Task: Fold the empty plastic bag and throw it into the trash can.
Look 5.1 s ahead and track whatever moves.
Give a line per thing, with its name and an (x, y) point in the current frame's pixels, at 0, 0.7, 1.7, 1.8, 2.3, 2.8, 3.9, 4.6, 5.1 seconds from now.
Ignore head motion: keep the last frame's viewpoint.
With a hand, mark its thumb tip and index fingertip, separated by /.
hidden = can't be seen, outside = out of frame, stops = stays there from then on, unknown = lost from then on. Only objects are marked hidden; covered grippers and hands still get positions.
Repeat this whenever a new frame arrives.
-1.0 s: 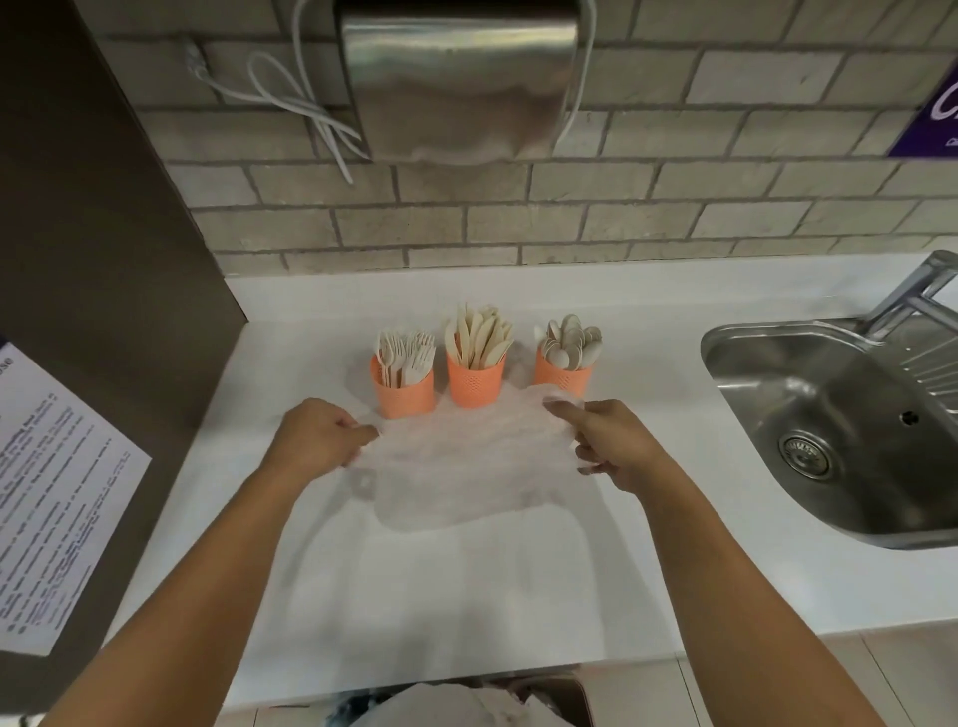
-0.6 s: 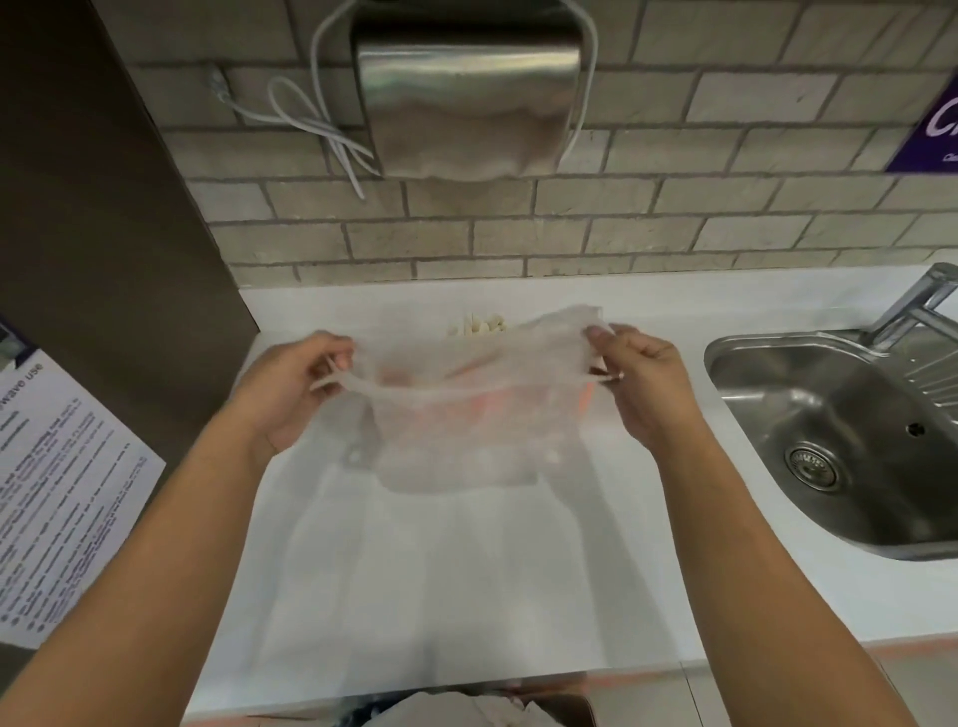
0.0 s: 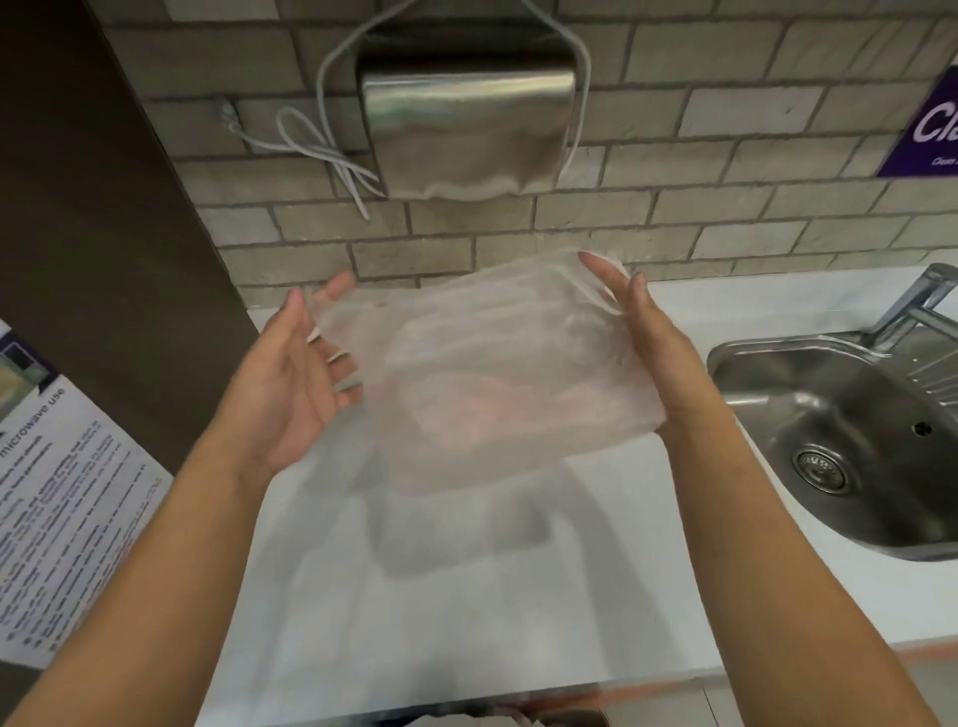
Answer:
translucent white plastic bag: (501, 375) (473, 405) (471, 422) (474, 418) (489, 437) (463, 456) (448, 450) (441, 479) (460, 413)
left hand: (306, 292)/(357, 280) (371, 343)/(390, 328) (356, 374)/(385, 400) (356, 363)/(396, 382) (407, 410)/(420, 417) (363, 418)/(394, 436) (380, 439)/(395, 428) (356, 397)/(405, 378) (465, 422)/(412, 378)
right hand: (630, 273)/(580, 269) (543, 358)/(533, 350) (585, 371)/(550, 378) (586, 379)/(553, 378) (598, 378)/(578, 417) (536, 437)/(519, 444) (515, 420)/(498, 435) (488, 435)/(502, 417) (468, 397)/(448, 399)

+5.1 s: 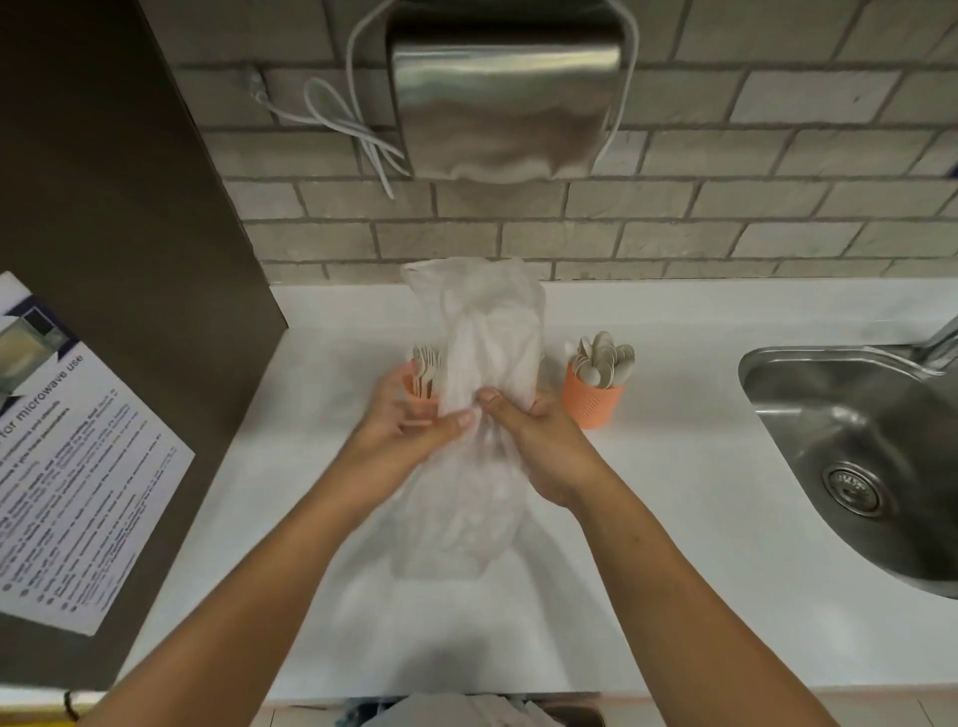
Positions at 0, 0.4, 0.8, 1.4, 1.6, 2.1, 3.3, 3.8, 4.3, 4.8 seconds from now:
translucent white plastic bag: (473, 408) (455, 420) (449, 427) (467, 384) (479, 389) (479, 394) (464, 438) (438, 513) (478, 642) outside
left hand: (477, 419)/(426, 367) (449, 404)/(384, 321) (441, 423)/(443, 367) (483, 389)/(462, 365) (483, 408)/(465, 391) (458, 380)/(461, 396) (429, 390)/(434, 420) (406, 456)/(403, 457) (452, 654)/(454, 663) outside
right hand: (483, 391)/(462, 392) (489, 415)/(517, 325) (491, 428)/(483, 411) (490, 357)/(483, 381) (513, 348)/(501, 347) (515, 356)/(489, 385) (509, 374)/(484, 394) (494, 481)/(475, 518) (547, 609)/(524, 643) outside

